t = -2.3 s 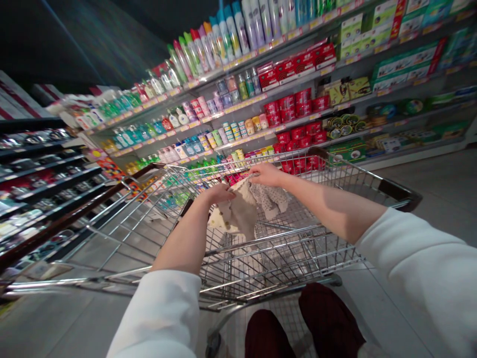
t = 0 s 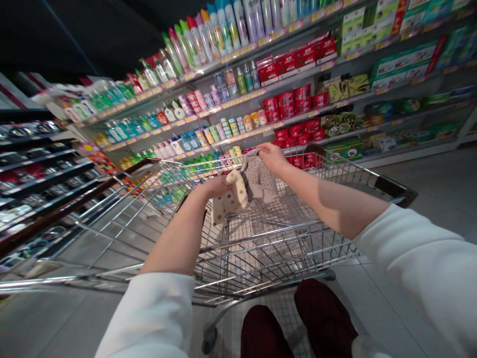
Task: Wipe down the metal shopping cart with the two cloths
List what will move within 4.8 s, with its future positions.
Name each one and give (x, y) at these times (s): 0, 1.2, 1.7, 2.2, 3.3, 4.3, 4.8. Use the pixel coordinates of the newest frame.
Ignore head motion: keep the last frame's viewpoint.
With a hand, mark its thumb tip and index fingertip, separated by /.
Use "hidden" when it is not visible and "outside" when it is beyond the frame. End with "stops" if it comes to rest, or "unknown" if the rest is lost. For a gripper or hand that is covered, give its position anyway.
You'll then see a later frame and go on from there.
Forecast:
metal shopping cart: (235, 229) (235, 229) (238, 227) (239, 218) (253, 235) (256, 244) (268, 248)
cream polka-dot cloth: (230, 196) (236, 214) (236, 212) (222, 197) (236, 239) (237, 243) (253, 271)
gray patterned cloth: (260, 179) (251, 176) (321, 169) hidden hidden (315, 250) (354, 277)
left hand: (234, 192)/(234, 189) (220, 213)/(220, 198) (229, 222)/(225, 220) (220, 203)/(214, 201) (226, 240)/(225, 231) (231, 243)/(226, 240) (245, 269)/(237, 256)
right hand: (258, 154)/(253, 150) (251, 174)/(239, 164) (313, 162)/(306, 160) unknown

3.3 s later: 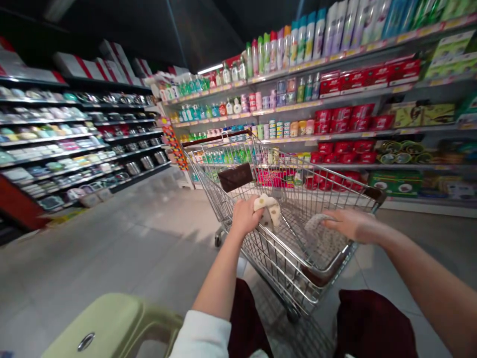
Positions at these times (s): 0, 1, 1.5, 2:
metal shopping cart: (279, 214) (282, 221) (292, 226) (295, 232)
cream polka-dot cloth: (268, 209) (270, 210) (280, 227) (251, 298)
gray patterned cloth: hidden (330, 239) (359, 265) (274, 234)
left hand: (262, 206)/(261, 202) (266, 208)/(262, 206) (277, 221)/(270, 216) (255, 307)/(242, 293)

